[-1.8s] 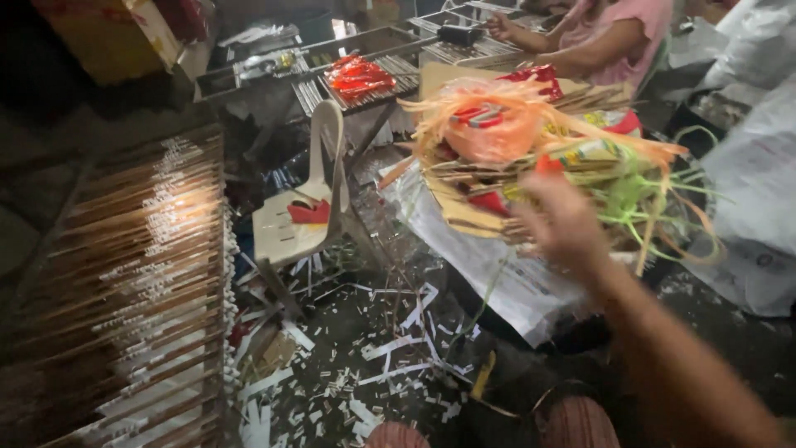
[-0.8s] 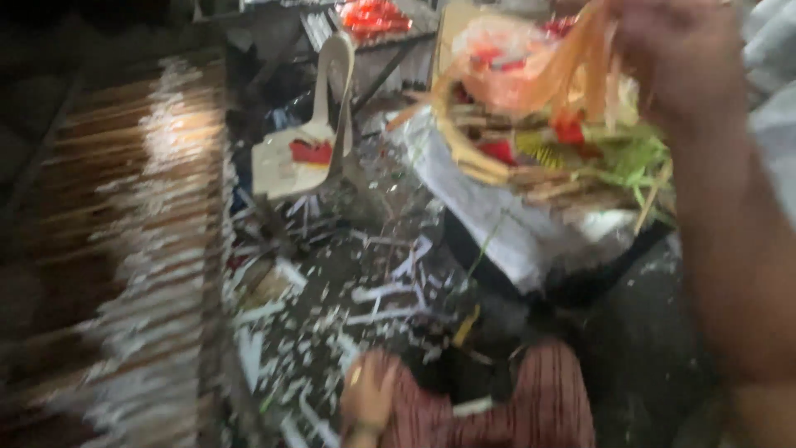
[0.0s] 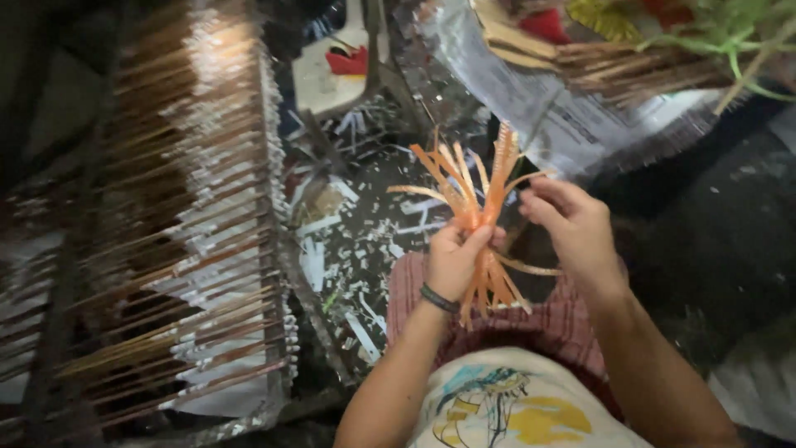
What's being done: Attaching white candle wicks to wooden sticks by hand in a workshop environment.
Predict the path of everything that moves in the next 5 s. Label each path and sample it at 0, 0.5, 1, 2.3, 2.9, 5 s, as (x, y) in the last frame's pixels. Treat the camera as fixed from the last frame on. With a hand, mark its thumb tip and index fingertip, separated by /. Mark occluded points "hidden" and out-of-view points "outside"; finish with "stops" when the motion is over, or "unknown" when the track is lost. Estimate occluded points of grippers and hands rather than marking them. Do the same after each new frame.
bundle of orange plastic ties: (479, 224) (467, 240) (229, 197) (223, 250) stops
single orange plastic tie: (529, 178) (534, 217) hidden (474, 244) (473, 235) hidden
pink-tipped stick with white candles: hidden hidden hidden (168, 402) (168, 402) (138, 427)
left hand: (494, 226)/(499, 228) (469, 258)/(469, 244) (216, 190)/(240, 177) (465, 235)/(473, 240) (472, 233)/(476, 235) (171, 401)/(184, 379)
right hand: (527, 199)/(530, 181) (506, 194)/(507, 185) (542, 216)/(546, 194) (479, 231)/(483, 205) (474, 237)/(476, 203) unknown

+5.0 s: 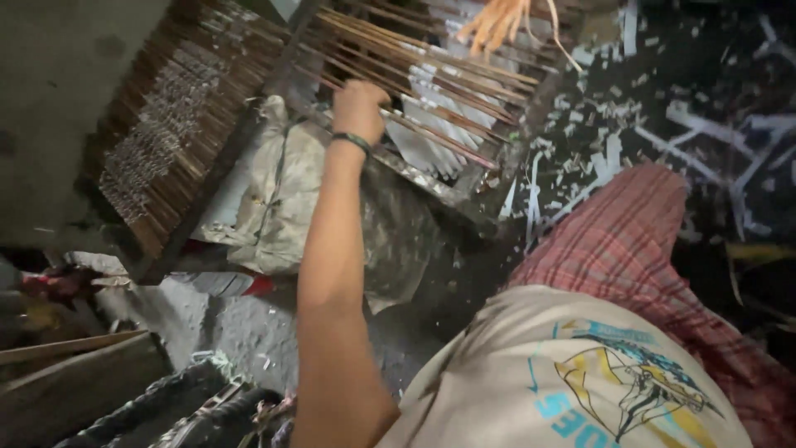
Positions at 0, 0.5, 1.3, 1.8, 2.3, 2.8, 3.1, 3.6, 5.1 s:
single orange plastic tie: hidden hidden outside (705, 331) (719, 360) (746, 419) (784, 315) outside (733, 437)
pink-tipped stick with white candles: (388, 115) (383, 120) (457, 133) (395, 146) hidden (707, 137) outside (740, 143) (711, 184)
left hand: (373, 110)/(391, 100) (381, 111)/(381, 113) (452, 72)/(477, 48) (297, 122)/(299, 114) (364, 122)/(350, 106) (605, 138)/(664, 64) (731, 141)/outside (777, 149)/(738, 117) (674, 179)/(699, 135)

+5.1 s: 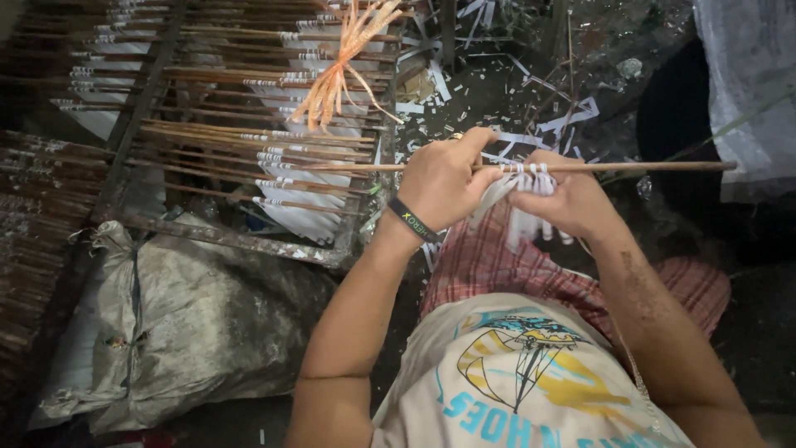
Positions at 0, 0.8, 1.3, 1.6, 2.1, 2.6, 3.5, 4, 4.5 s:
pink-tipped stick with white candles: (512, 168) (508, 174) (373, 284) (271, 341) (243, 315) (517, 196) (517, 160) (504, 156) (504, 167)
brown stick with white candles: (261, 200) (261, 200) (261, 200) (258, 202) (226, 124) (513, 151) (524, 119) (515, 122) (515, 136)
small bunch of white candles: hidden hidden hidden hidden hidden hidden (584, 151) (586, 169) (576, 177)
left hand: (496, 173)/(496, 138) (484, 181)/(484, 150) (340, 272)/(340, 263) (252, 304)/(247, 302) (238, 263)/(213, 225) (485, 159)/(481, 158) (486, 135)/(474, 118) (484, 136)/(470, 123) (486, 149)/(475, 135)
right hand: (512, 206)/(521, 185) (493, 206)/(507, 188) (400, 220)/(383, 194) (336, 213)/(310, 201) (369, 134)/(361, 110) (598, 161)/(619, 149) (565, 155)/(572, 144) (568, 155)/(571, 135) (578, 137)/(568, 126)

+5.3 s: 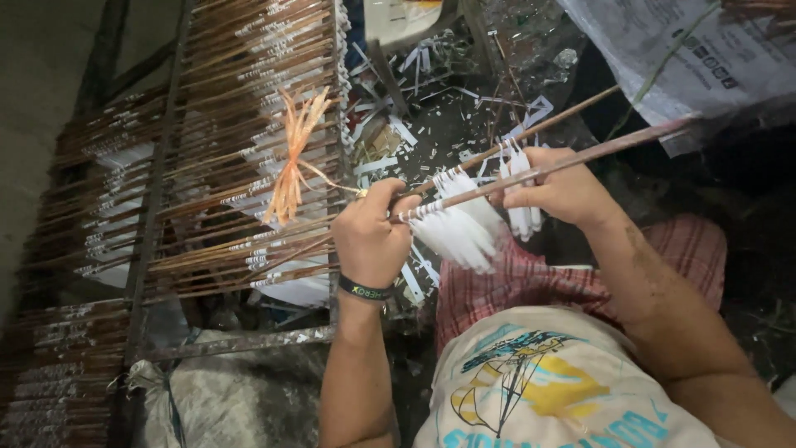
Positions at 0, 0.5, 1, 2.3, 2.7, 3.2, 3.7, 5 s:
pink-tipped stick with white candles: (442, 204) (441, 207) (450, 213) (426, 243) (439, 240) (441, 235) (467, 218) (524, 225)
brown stick with white candles: (442, 178) (440, 185) (440, 196) (418, 233) (425, 234) (420, 227) (435, 223) (528, 234)
small bunch of white candles: (520, 193) (505, 175) (530, 189) (603, 196) (601, 205) (609, 200) (614, 187) (648, 183)
left hand: (422, 198)/(405, 191) (427, 200)/(411, 193) (438, 209)/(422, 203) (389, 264)/(394, 254) (406, 249)/(405, 246) (405, 242)/(404, 250) (442, 228)/(436, 228) (488, 257)/(503, 238)
right hand: (495, 207)/(503, 184) (471, 196)/(470, 168) (518, 154)/(539, 138) (615, 109)/(629, 112) (603, 134)/(604, 132) (612, 139)/(619, 136) (626, 120)/(629, 98) (679, 129)/(706, 106)

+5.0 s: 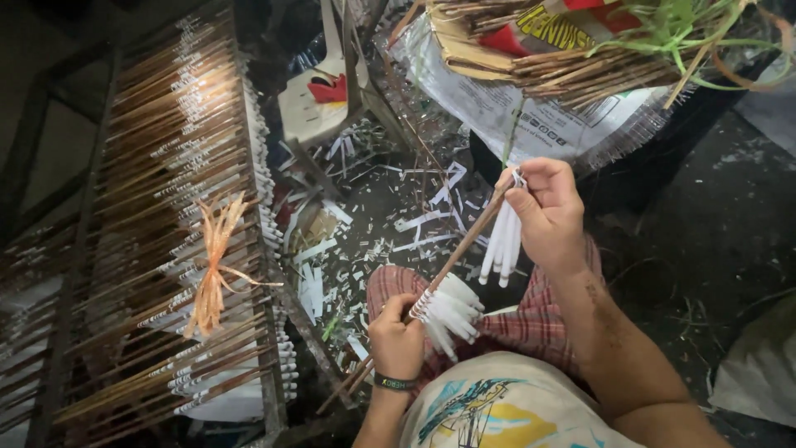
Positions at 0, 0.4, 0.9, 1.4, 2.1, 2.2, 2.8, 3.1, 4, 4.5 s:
pink-tipped stick with white candles: (435, 284) (428, 288) (425, 288) (423, 289) (442, 295) (447, 295) (461, 310) (495, 308) (488, 242) (474, 253)
brown stick with white candles: (423, 295) (415, 300) (412, 303) (406, 300) (423, 298) (429, 290) (439, 296) (454, 292) (364, 193) (365, 211)
small bunch of white candles: (504, 234) (509, 236) (509, 234) (513, 232) (532, 247) (556, 253) (547, 303) hidden hidden hidden
left hand: (411, 320)/(419, 299) (406, 316)/(413, 298) (402, 317)/(408, 301) (393, 317)/(400, 302) (411, 321)/(418, 304) (410, 316)/(418, 302) (431, 297)/(431, 306) (471, 288)/(462, 292) (373, 209)/(354, 192) (362, 218)/(364, 214)
right hand: (511, 190)/(522, 171) (507, 194)/(520, 169) (504, 195)/(514, 173) (506, 196)/(516, 174) (550, 208)/(543, 182) (566, 212)/(554, 203) (559, 279)/(544, 283) (553, 311)/(543, 296) (539, 240)/(549, 237) (524, 254)/(523, 247)

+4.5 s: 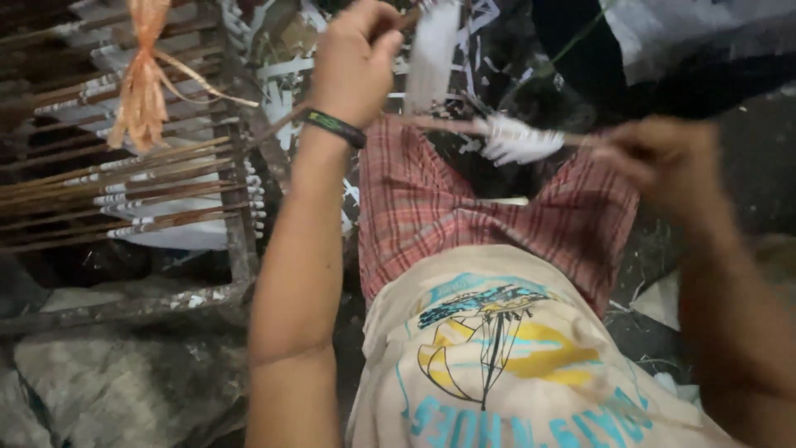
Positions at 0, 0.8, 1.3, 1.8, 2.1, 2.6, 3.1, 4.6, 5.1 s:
pink-tipped stick with white candles: (522, 133) (481, 195) stops
brown stick with white candles: (404, 21) (464, 169) (473, 173) (483, 177) (504, 137) (274, 243) (285, 291) (436, 88) (440, 97)
brown stick with white candles: (124, 231) (124, 231) (122, 226) (101, 269) outside hidden hidden (436, 126) (451, 138)
left hand: (396, 35)/(401, 27) (474, 172)/(481, 170) (119, 239)/(101, 224) (104, 273)/(81, 274) outside unknown

